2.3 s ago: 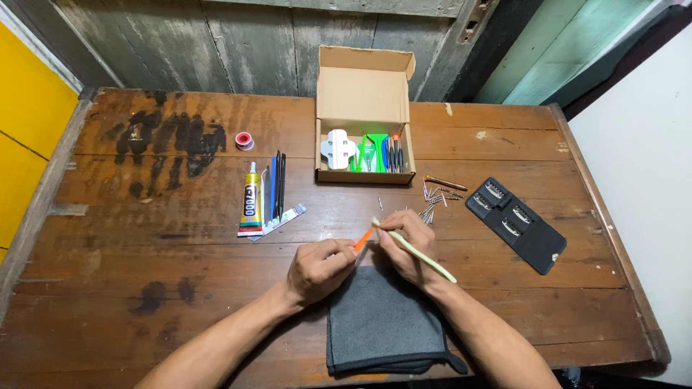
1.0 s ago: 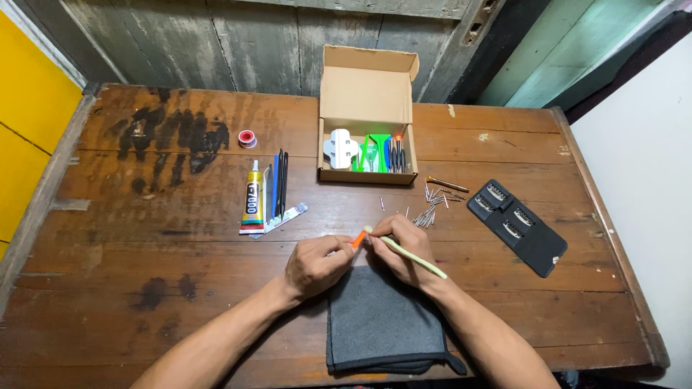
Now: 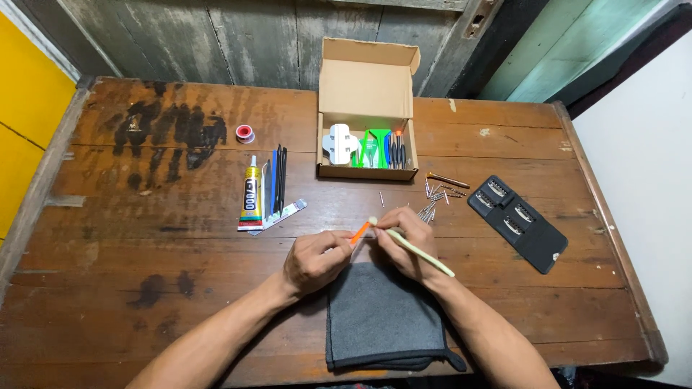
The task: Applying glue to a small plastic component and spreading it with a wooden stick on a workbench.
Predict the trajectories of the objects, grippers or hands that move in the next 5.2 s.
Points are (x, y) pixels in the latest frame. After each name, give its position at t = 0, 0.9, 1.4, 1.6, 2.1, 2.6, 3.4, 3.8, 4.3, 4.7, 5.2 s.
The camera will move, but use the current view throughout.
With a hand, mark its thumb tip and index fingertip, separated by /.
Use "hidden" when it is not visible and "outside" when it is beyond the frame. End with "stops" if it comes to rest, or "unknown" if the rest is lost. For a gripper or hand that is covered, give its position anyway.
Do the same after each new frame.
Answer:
pale green cleaning brush: (412, 249) (423, 249) (418, 256) (421, 250) (421, 251) (413, 257) (409, 260) (414, 258) (411, 262) (411, 266) (406, 266)
right hand: (376, 230)/(380, 228) (387, 223)/(391, 221) (379, 236)/(382, 234) (383, 226)/(386, 225) (383, 228)/(387, 226) (374, 237)/(378, 235) (368, 245)/(372, 242) (376, 235)/(379, 234) (370, 245)/(374, 243) (369, 250)/(372, 248) (364, 253)/(366, 249)

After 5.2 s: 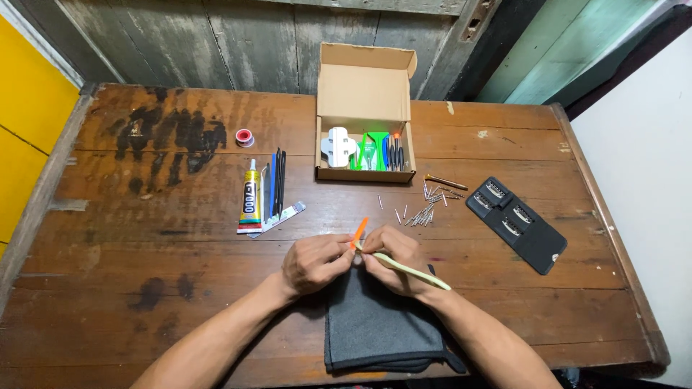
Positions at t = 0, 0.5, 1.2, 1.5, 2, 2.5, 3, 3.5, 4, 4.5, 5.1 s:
pale green cleaning brush: (403, 268) (409, 261) (412, 260) (401, 266) (400, 264) (402, 262) (412, 251) (431, 228) (405, 248) (417, 240) (420, 234)
left hand: (351, 253)/(352, 255) (354, 254)/(356, 255) (353, 252)/(355, 253) (353, 252)/(354, 253) (354, 255)/(356, 254) (356, 255)/(356, 256) (355, 252)/(352, 249) (345, 240)/(348, 241) (340, 230)/(337, 227) (342, 232)/(343, 226) (342, 243)/(346, 243)
right hand: (361, 255)/(363, 251) (370, 243)/(372, 240) (372, 243)/(375, 241) (361, 256)/(361, 255) (365, 258)/(366, 258) (363, 253)/(364, 251) (368, 252)/(369, 250) (394, 217)/(395, 211) (371, 236)/(365, 231) (377, 230)/(374, 226) (380, 222)/(379, 215)

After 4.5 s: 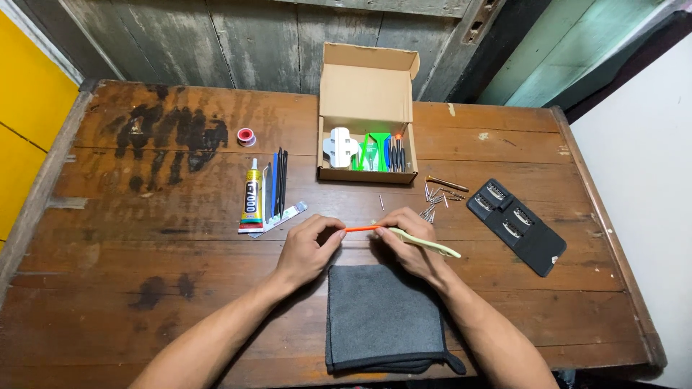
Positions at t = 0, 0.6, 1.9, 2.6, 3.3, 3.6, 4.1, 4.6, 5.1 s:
orange plastic pry tool: (359, 229) (358, 230) (359, 238) (353, 232) (332, 225) (340, 223) (354, 233) (361, 229) (358, 228)
pale green cleaning brush: (418, 241) (422, 235) (421, 246) (410, 247) (411, 244) (413, 243) (409, 253) (419, 236) (419, 239)
left hand: (344, 232)/(345, 226) (344, 243)/(348, 242) (352, 247)/(350, 249) (344, 240)/(351, 233) (334, 230)/(331, 201) (334, 219)/(340, 212) (353, 235)/(354, 228) (348, 234)/(349, 228) (345, 233)/(347, 228)
right hand: (379, 230)/(376, 226) (383, 223)/(381, 215) (380, 233)/(377, 231) (375, 234)/(372, 232) (378, 232)/(375, 229) (379, 232)/(377, 227) (366, 239)/(364, 235) (385, 222)/(383, 219) (382, 225)/(380, 221)

